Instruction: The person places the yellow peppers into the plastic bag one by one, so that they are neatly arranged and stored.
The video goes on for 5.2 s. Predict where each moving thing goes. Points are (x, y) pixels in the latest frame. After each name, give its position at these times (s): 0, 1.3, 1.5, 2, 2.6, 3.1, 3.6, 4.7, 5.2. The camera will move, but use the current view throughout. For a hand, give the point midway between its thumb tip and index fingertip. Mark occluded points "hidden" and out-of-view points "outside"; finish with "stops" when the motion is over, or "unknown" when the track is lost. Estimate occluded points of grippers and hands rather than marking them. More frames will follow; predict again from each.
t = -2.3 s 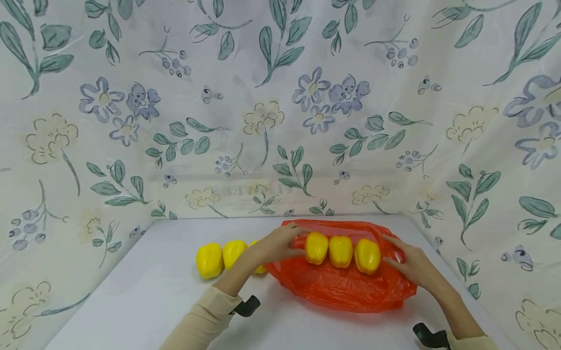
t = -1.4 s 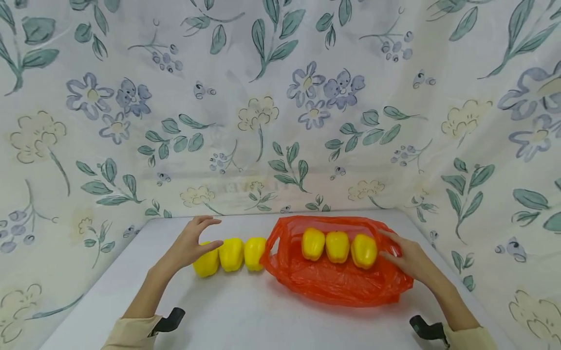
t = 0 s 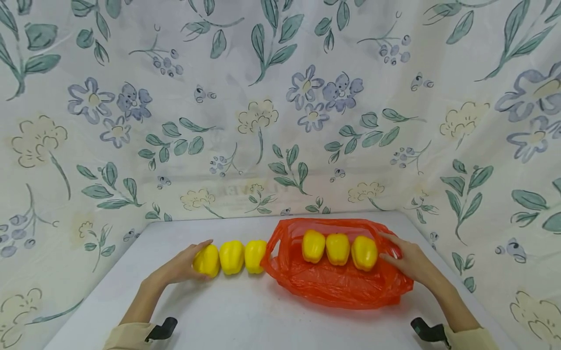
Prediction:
yellow bell pepper: (207, 262) (205, 254) (205, 249) (208, 241) (224, 236) (240, 236) (263, 237) (317, 259) (340, 268)
left hand: (206, 260) (202, 252) (201, 247) (206, 240) (221, 237) (238, 235) (261, 236) (317, 259) (340, 268)

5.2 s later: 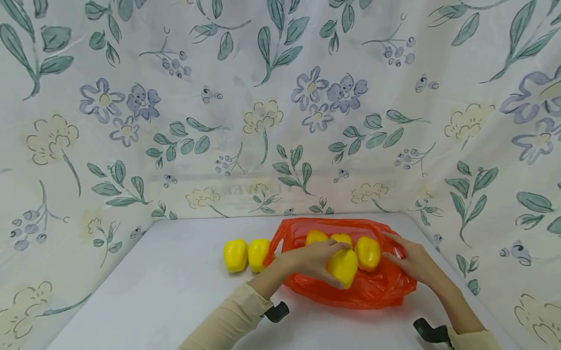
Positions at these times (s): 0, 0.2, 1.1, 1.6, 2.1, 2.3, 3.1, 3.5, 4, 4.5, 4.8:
yellow bell pepper: (343, 267) (350, 270) (368, 276) (372, 282) stops
left hand: (343, 267) (350, 269) (366, 276) (371, 282) (354, 270) (338, 256) (269, 234) (250, 241) (240, 251) (237, 255) (236, 255)

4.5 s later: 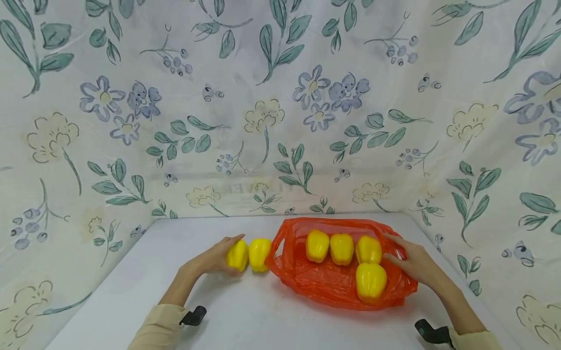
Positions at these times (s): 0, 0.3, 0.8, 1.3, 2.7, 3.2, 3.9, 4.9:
yellow bell pepper: (238, 256) (237, 256) (234, 252) (234, 240) (286, 238) (311, 249) (320, 259) (337, 273)
left hand: (238, 254) (236, 254) (233, 250) (234, 239) (285, 238) (309, 249) (320, 259) (337, 273)

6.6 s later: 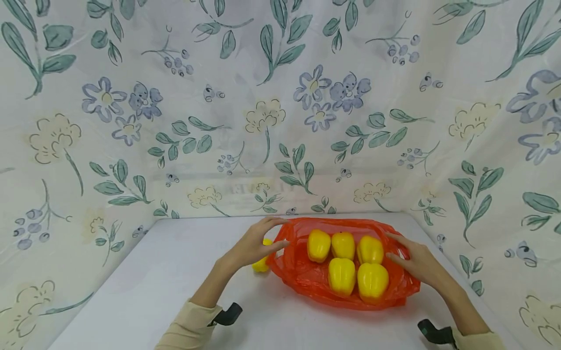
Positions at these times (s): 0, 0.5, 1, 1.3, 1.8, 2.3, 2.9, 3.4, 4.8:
yellow bell pepper: (261, 259) (261, 259) (261, 259) (262, 253) (260, 254) (257, 244) (265, 229) (293, 237) (313, 269)
left hand: (283, 235) (256, 238) (251, 251) (253, 254) (253, 253) (249, 244) (259, 231) (285, 238) (305, 268)

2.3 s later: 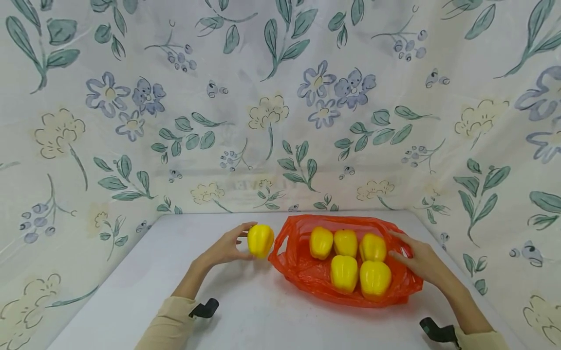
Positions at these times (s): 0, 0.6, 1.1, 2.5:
yellow bell pepper: (260, 241) (269, 226) (296, 234) (316, 267)
left hand: (252, 240) (261, 228) (288, 235) (307, 265)

